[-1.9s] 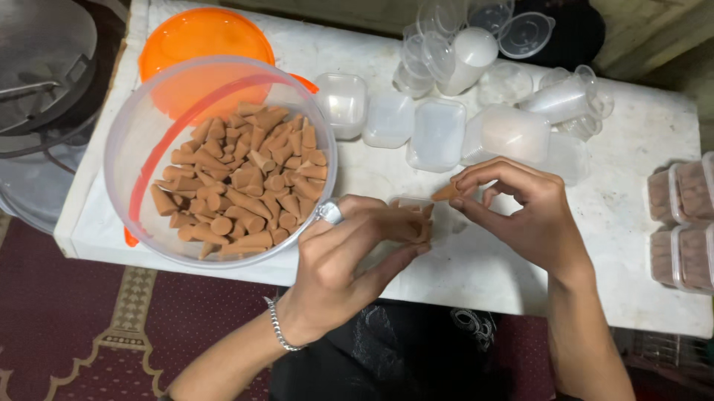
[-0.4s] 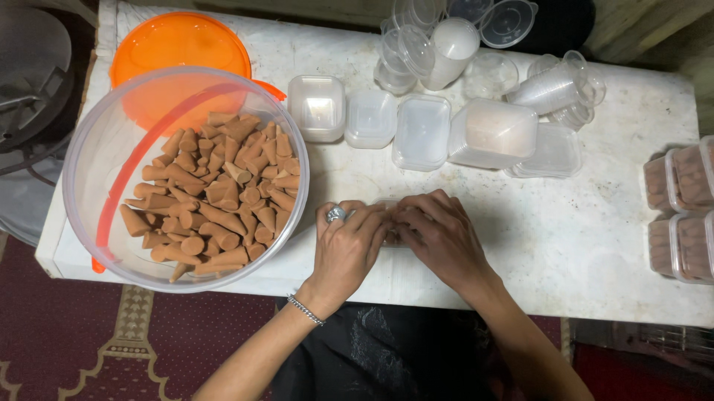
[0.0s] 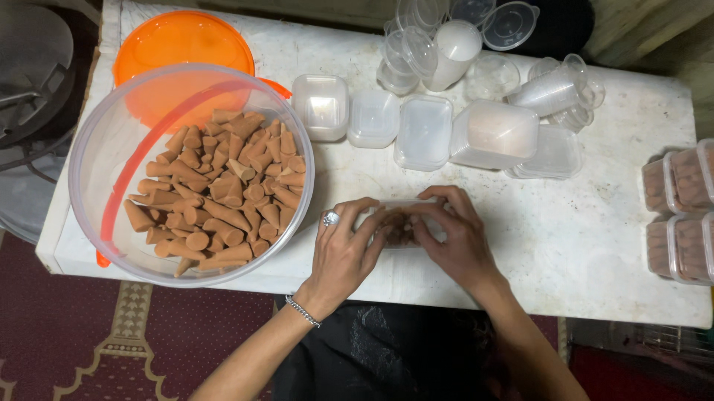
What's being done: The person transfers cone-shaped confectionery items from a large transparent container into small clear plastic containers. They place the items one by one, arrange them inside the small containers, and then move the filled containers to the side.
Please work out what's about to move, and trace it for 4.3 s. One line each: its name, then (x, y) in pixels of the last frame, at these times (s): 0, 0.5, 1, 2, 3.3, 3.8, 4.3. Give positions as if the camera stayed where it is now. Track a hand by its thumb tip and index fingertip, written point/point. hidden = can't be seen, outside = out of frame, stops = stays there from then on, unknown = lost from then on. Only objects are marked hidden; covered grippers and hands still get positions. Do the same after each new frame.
left hand: (386, 228)/(386, 217) (378, 223)/(381, 216) (391, 258)/(379, 199) (396, 260)/(384, 223) (298, 339)/(290, 319) (122, 229)/(113, 224) (95, 184)/(79, 166)
right hand: (414, 217)/(408, 213) (408, 224)/(400, 223) (383, 221)/(397, 214) (423, 234)/(406, 228) (424, 180)/(410, 167) (270, 157)/(254, 145) (197, 127)/(183, 122)

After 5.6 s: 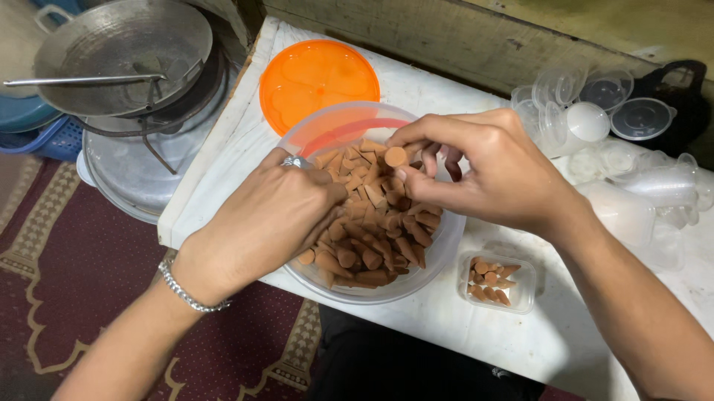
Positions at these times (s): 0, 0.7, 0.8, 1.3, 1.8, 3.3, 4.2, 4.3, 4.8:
brown cone: (395, 157) (496, 203) (504, 206) (569, 250) (542, 289) (539, 316) (525, 291) stops
brown cone: hidden hidden hidden (357, 212) (415, 222) (502, 305) (496, 288) stops
left hand: (319, 207)/(316, 220) (340, 218)/(328, 227) (349, 216)/(323, 221) (360, 202)/(363, 194) (391, 213)/(375, 207) (496, 318)/(507, 284) (493, 292)/(491, 291) stops
right hand: (405, 176)/(396, 154) (488, 211)/(476, 183) (495, 214)/(481, 185) (542, 260)/(534, 233) (525, 299)/(519, 279) (517, 327)/(517, 307) (505, 296)/(505, 293) stops

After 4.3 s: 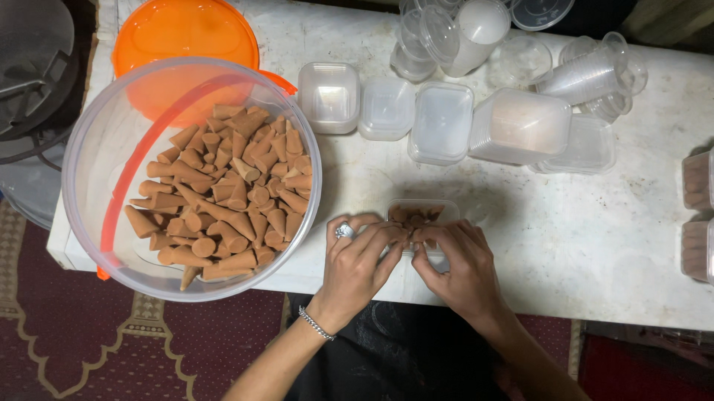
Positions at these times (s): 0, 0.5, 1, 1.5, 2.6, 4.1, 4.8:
left hand: (402, 240)/(399, 241) (405, 241)/(401, 240) (394, 234)/(396, 224) (402, 234)/(400, 228) (399, 232)/(399, 217) (381, 258)/(379, 251) (207, 340)/(187, 342)
right hand: (422, 241)/(418, 239) (422, 240)/(415, 242) (429, 228)/(428, 225) (421, 230)/(417, 224) (428, 227)/(422, 221) (463, 222)/(457, 215) (410, 217)/(407, 203)

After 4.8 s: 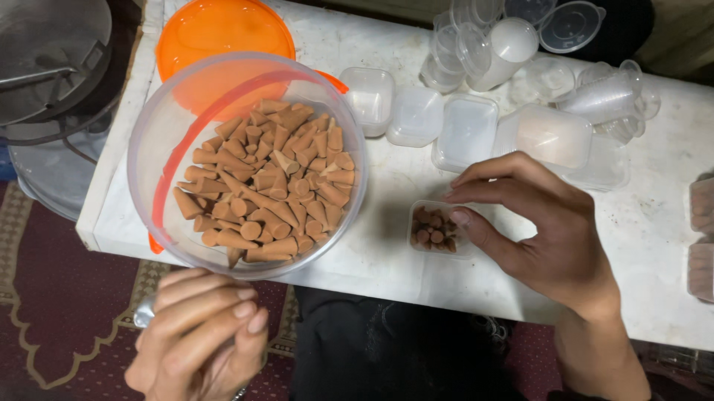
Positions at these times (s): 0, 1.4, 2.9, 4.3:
brown cone: hidden hidden (393, 154) (446, 237)
brown cone: hidden hidden (244, 153) (433, 234)
left hand: (261, 313)/(244, 312) (205, 153)/(213, 165) (239, 165)/(232, 135) (433, 244)/(429, 245)
right hand: (452, 211)/(452, 198) (348, 168)/(325, 166) (400, 163)/(389, 138) (446, 248)/(443, 244)

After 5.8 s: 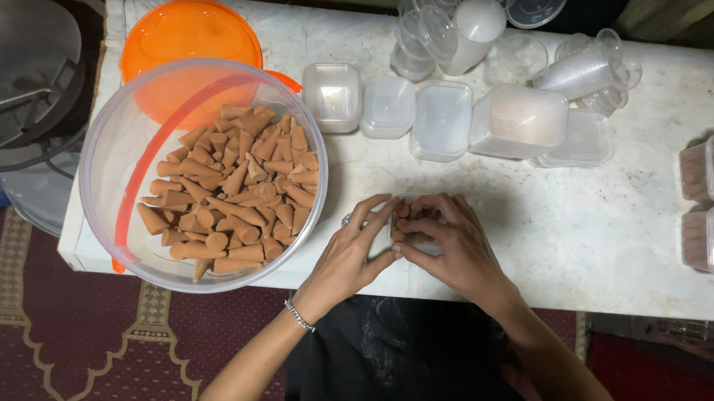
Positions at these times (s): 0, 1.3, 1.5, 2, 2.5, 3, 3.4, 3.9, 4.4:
brown cone: (402, 226) (421, 224) (423, 223) (420, 224) (423, 222) hidden hidden hidden hidden
left hand: (400, 254)/(398, 201) (407, 235)/(405, 223) (404, 236)/(405, 225) (407, 235)/(411, 215) (399, 230)/(400, 199) (411, 236)/(404, 202) (384, 289)/(382, 273) (197, 361)/(179, 329) (110, 240)/(105, 227)
right hand: (397, 243)/(404, 233) (440, 233)/(433, 224) (435, 225)/(428, 218) (428, 226)/(421, 221) (431, 223)/(430, 211) (424, 227)/(426, 215) (453, 210)/(448, 198) (391, 203)/(386, 188) (247, 169)/(242, 148)

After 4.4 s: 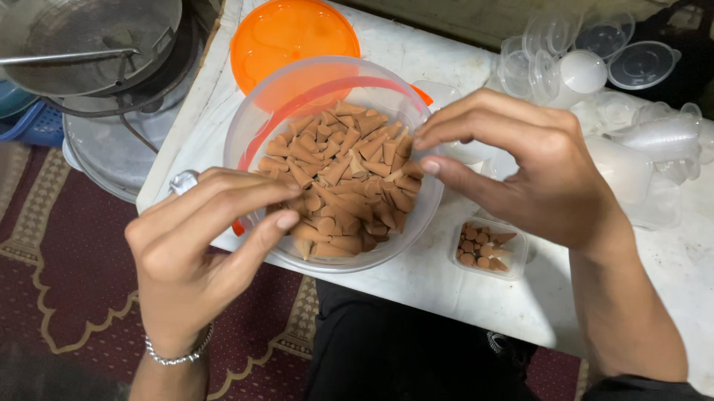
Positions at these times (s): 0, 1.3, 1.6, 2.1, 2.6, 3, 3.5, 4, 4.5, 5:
brown cone: hidden hidden (368, 142) (452, 191) (518, 213) (541, 238) (517, 246) (503, 242) (515, 240) (515, 241)
brown cone: hidden hidden hidden hidden (320, 153) (464, 208) (573, 282) (525, 260) hidden hidden
left hand: (298, 206)/(294, 194) (297, 160)/(280, 166) (286, 143)/(276, 170) (276, 147)/(284, 163) (303, 162)/(279, 163) (461, 213)/(456, 199) (564, 300)/(549, 290) (525, 269)/(522, 266) (526, 266)/(522, 265) (512, 261)/(508, 260)
right hand: (418, 169)/(419, 149) (366, 151)/(364, 122) (388, 149)/(378, 126) (461, 198)/(454, 180) (534, 234)/(546, 202) (551, 251)/(544, 238) (518, 257)/(520, 252) (507, 250)/(509, 249) (538, 252)/(520, 246) (531, 258)/(522, 254)

